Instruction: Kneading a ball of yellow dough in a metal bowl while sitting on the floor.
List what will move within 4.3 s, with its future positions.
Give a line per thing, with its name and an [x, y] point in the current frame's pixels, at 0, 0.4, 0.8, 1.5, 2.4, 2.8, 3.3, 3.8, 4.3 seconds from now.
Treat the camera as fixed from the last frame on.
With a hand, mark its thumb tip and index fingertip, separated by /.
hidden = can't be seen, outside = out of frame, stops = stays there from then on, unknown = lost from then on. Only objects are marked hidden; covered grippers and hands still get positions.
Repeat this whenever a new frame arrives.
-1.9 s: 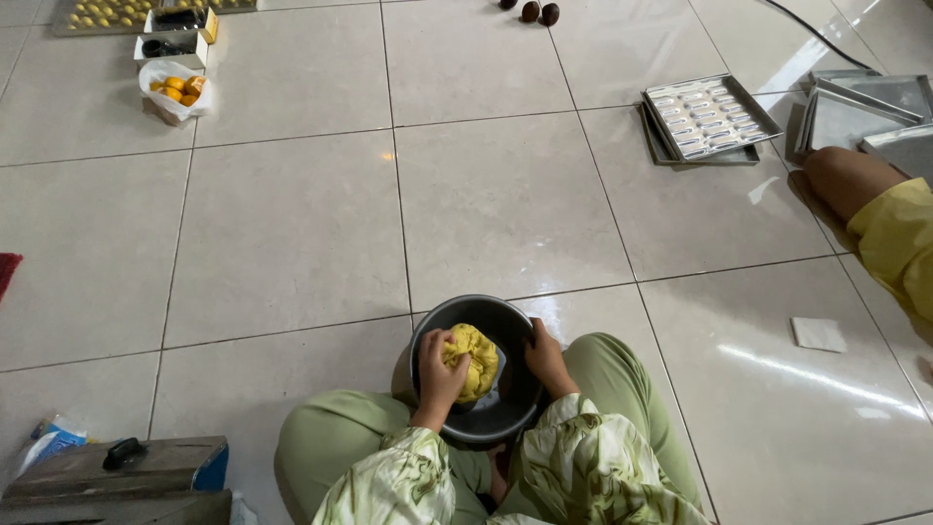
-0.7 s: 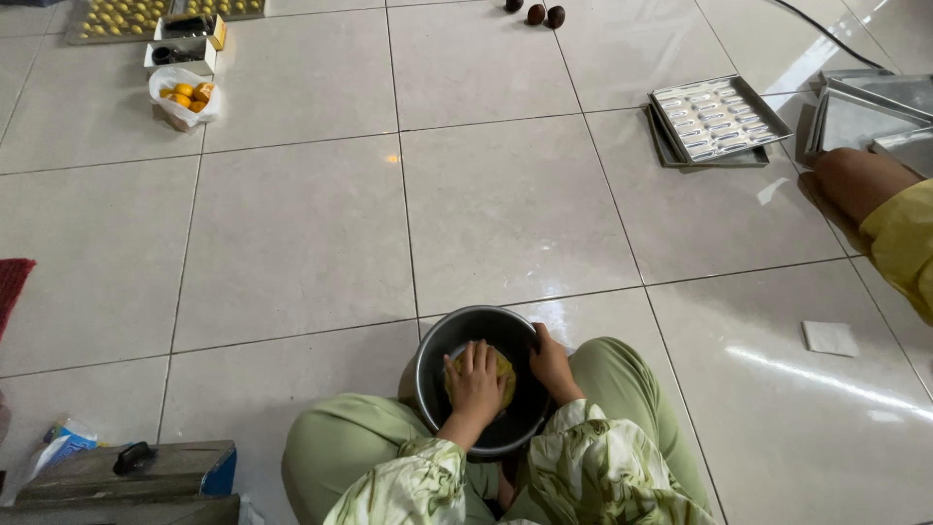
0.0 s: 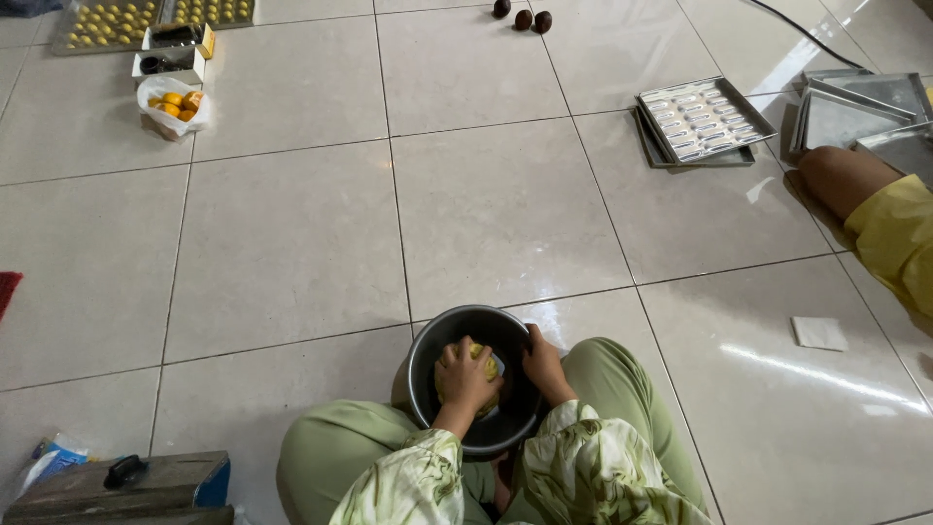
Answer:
ball of yellow dough: [469, 375] [466, 379] [489, 359] [485, 380] [480, 368] [481, 366] [475, 368] [469, 371] [468, 375]
left hand: [496, 377]/[487, 356] [469, 367]/[461, 353] [509, 373]/[509, 341] [486, 374]/[484, 367] [499, 381]/[484, 347] [500, 384]/[486, 348] [471, 360]/[450, 352] [432, 363]/[415, 332] [420, 363]/[416, 334]
right hand: [525, 348]/[524, 328] [525, 347]/[524, 328] [527, 346]/[527, 323] [528, 348]/[527, 323] [524, 347]/[524, 324] [525, 346]/[523, 321] [524, 346]/[521, 323] [459, 399]/[456, 348] [460, 397]/[467, 366]

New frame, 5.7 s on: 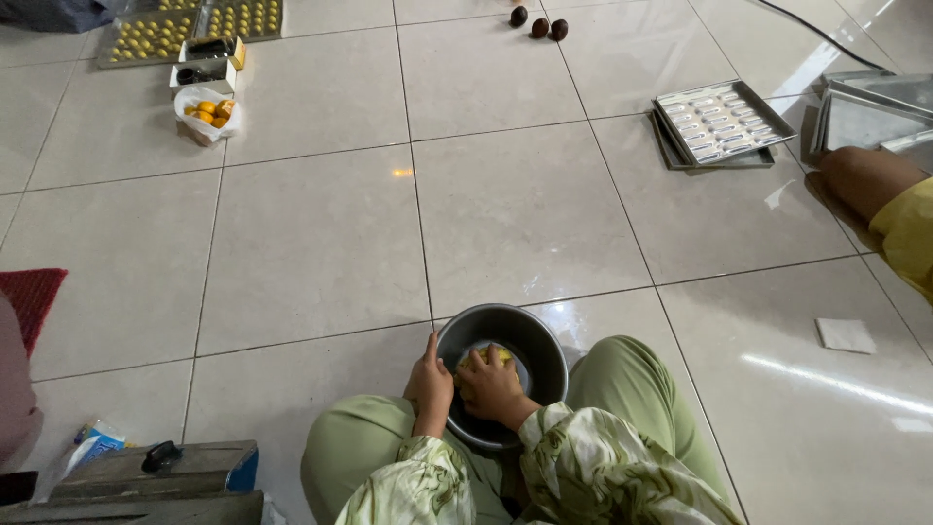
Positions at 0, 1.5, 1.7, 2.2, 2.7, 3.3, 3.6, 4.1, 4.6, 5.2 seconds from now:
right hand: [470, 402]/[466, 370] [451, 373]/[464, 360] [452, 378]/[464, 363] [461, 375]/[466, 361] [475, 398]/[466, 372] [466, 404]/[480, 390] [461, 362]/[463, 345] [473, 401]/[465, 377] [463, 399]/[461, 370] [493, 381]/[496, 352]

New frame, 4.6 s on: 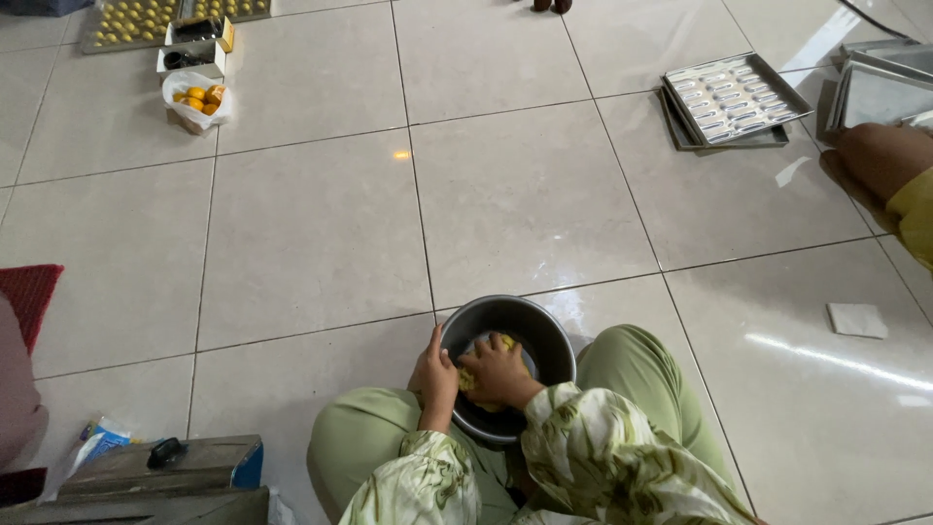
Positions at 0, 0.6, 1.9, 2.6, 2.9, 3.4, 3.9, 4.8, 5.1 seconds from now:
ball of yellow dough: [485, 366] [494, 359] [503, 357] [506, 363] stops
left hand: [443, 351]/[438, 324] [444, 351]/[440, 323] [530, 359]/[516, 333] [533, 370]/[520, 341] [535, 354]/[511, 333] [542, 381]/[535, 354] [548, 372]/[526, 336] [518, 393]/[506, 347] [532, 394]/[531, 343]
right hand: [469, 392]/[467, 363] [500, 374]/[502, 345] [551, 330]/[543, 300] stops

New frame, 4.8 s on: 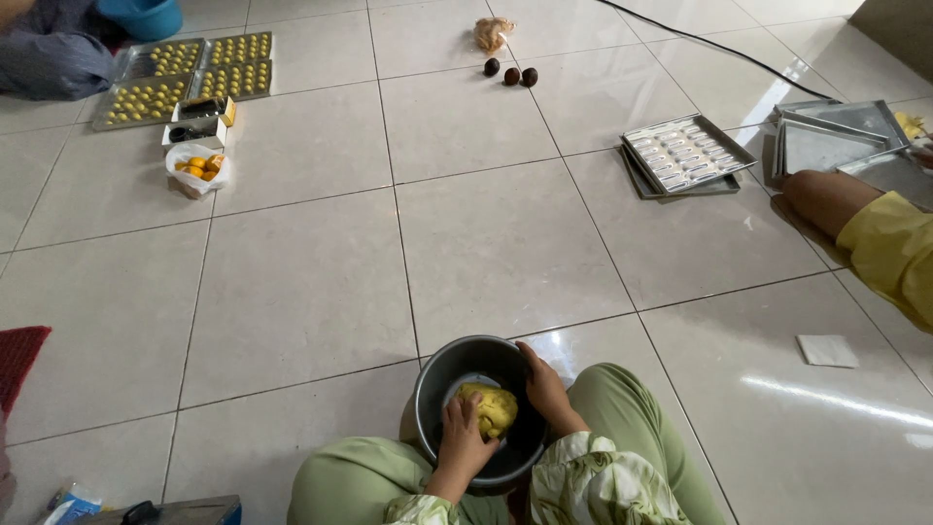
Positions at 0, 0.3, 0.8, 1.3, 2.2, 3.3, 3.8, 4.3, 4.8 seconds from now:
left hand: [495, 441]/[480, 394] [508, 442]/[505, 389] [489, 414]/[481, 387] [498, 414]/[494, 384] [462, 390]/[465, 384] [463, 383]/[450, 382] [468, 385]/[466, 382] [470, 399]/[462, 386] [464, 384]/[453, 386]
right hand: [528, 375]/[519, 343] [529, 377]/[519, 346] [528, 378]/[517, 347] [512, 382]/[502, 351] [493, 380]/[491, 385] [482, 385]/[483, 381] [490, 384]/[490, 383] [489, 394]/[495, 402] [484, 382]/[501, 371]

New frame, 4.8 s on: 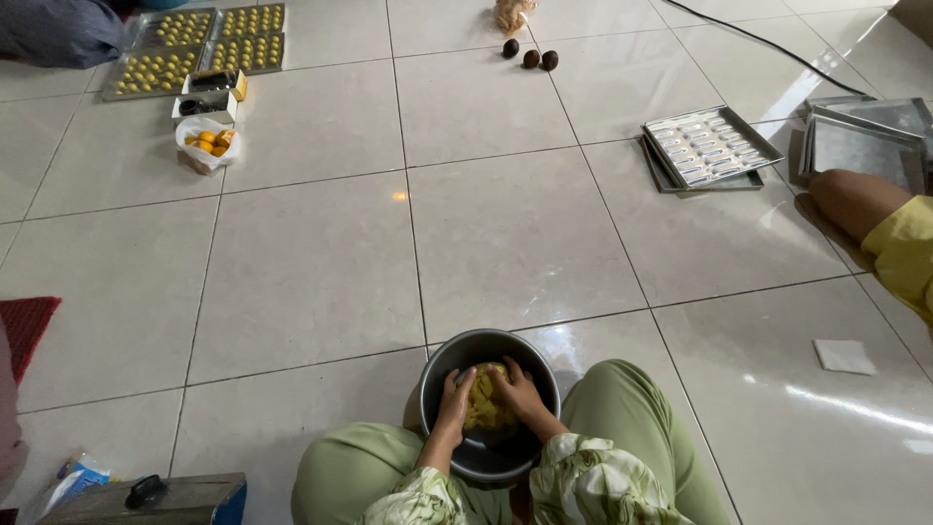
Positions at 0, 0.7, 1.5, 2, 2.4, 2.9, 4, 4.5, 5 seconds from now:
ball of yellow dough: [487, 397] [489, 401] [488, 394] [488, 399] [491, 405] [492, 389] [494, 414] [490, 398] [489, 400]
left hand: [472, 371]/[459, 372] [479, 390]/[474, 376] [486, 383]/[477, 373] [477, 377]/[474, 373] [480, 388]/[480, 381] [481, 410]/[481, 392] [480, 390]/[476, 391] [477, 398]/[473, 400] [467, 380]/[454, 379]
right hand: [491, 370]/[508, 360] [497, 387]/[502, 367] [497, 382]/[499, 371] [490, 375]/[495, 365] [499, 383]/[504, 373] [513, 392]/[511, 387] [498, 387]/[503, 381] [500, 402]/[504, 399] [504, 377]/[506, 373]

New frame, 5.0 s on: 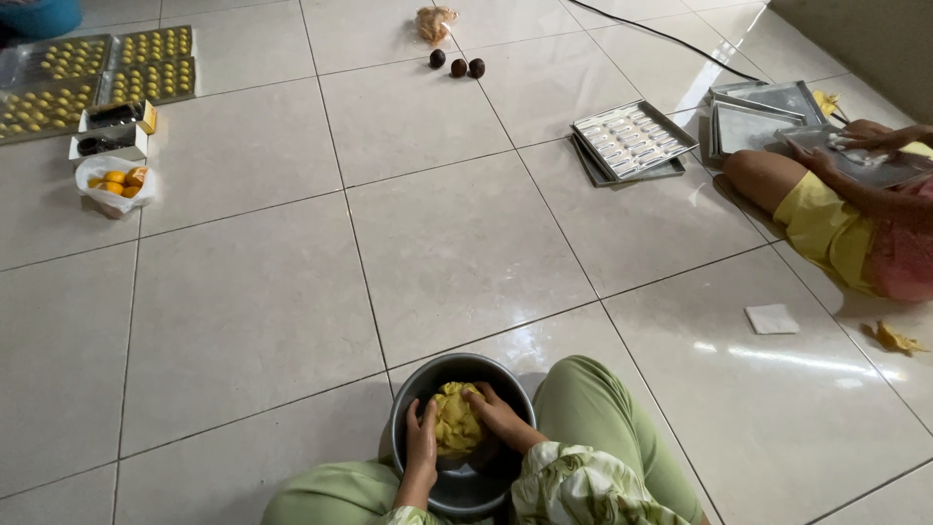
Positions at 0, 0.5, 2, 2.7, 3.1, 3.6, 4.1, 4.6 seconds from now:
ball of yellow dough: [456, 419] [462, 416] [460, 420] [462, 432] [464, 431] [465, 436] [462, 440] [469, 444]
left hand: [430, 403]/[418, 402] [437, 412]/[444, 407] [445, 428]/[436, 406] [449, 404]/[443, 411] [448, 408]/[452, 408] [449, 425]/[443, 407] [452, 413]/[441, 407] [458, 412]/[447, 411]
right hand: [468, 393]/[471, 387] [484, 391]/[476, 391] [478, 410]/[471, 396] [469, 398]/[469, 397] [473, 396]/[472, 397] [476, 409]/[477, 409] [468, 403]/[471, 401] [470, 401]/[470, 405]

